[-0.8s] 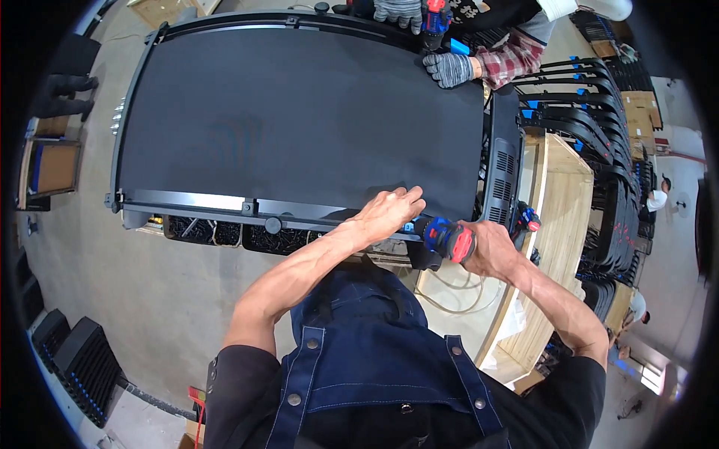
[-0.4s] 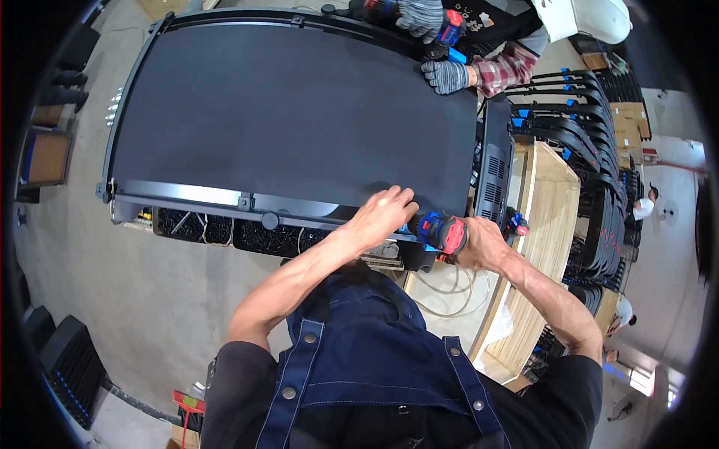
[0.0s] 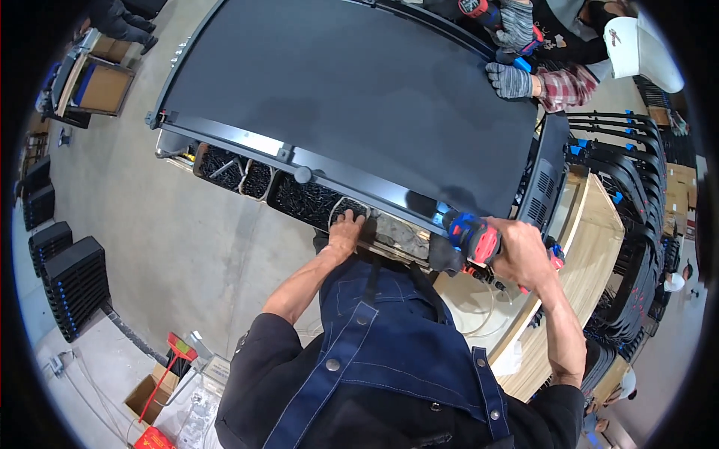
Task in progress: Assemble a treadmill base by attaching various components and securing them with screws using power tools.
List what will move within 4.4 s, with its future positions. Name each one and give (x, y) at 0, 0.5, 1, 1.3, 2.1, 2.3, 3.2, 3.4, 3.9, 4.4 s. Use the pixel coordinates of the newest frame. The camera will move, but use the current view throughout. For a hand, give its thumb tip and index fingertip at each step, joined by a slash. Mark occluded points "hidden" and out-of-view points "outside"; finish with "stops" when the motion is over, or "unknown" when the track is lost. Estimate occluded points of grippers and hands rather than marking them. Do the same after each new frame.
blue and red cordless drill: (473, 238) (488, 276) (455, 280) (457, 283) (487, 268) (486, 253) (451, 226) (436, 241) (404, 270) (411, 243)
black treadmill base: (359, 107) (359, 107) (359, 107) (359, 107) (359, 107) (359, 107) (359, 107) (359, 107) (359, 107) (386, 96)
left hand: (353, 229)/(357, 221) (350, 230)/(348, 228) (389, 262)/(391, 254) (391, 266)/(393, 258) (444, 248)/(449, 256) (443, 234)/(449, 247) (501, 258)/(497, 247) (496, 257)/(496, 239) (317, 187)/(308, 164) (310, 188)/(321, 160)
right hand: (498, 257)/(488, 231) (474, 298)/(480, 280) (440, 307)/(445, 285) (443, 313)/(445, 289) (479, 292)/(486, 274) (483, 279)/(487, 258) (485, 276)/(481, 251) (488, 266)/(483, 243) (399, 292)/(414, 276) (390, 250)/(414, 246)

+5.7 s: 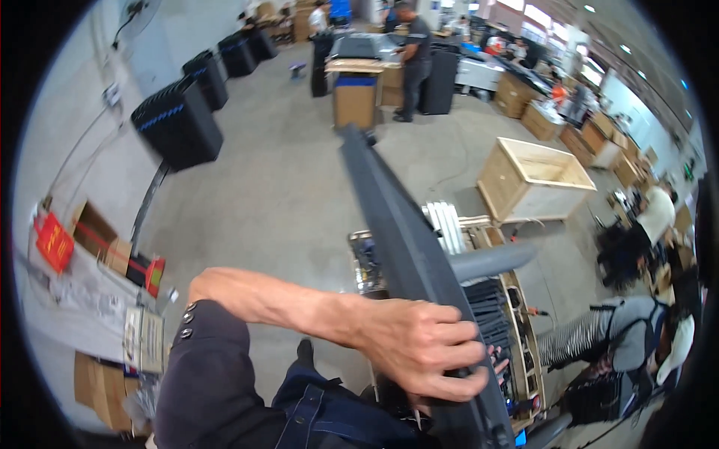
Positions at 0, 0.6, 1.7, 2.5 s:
black treadmill base: (421, 281) (352, 172) (318, 135) (335, 105)
left hand: (452, 395)/(473, 363) (227, 131)/(246, 94) (267, 112)/(273, 115) (298, 86)/(302, 88)
right hand: (474, 328)/(461, 320) (373, 219)/(364, 223) (358, 129)/(357, 139) (387, 94)/(376, 95)

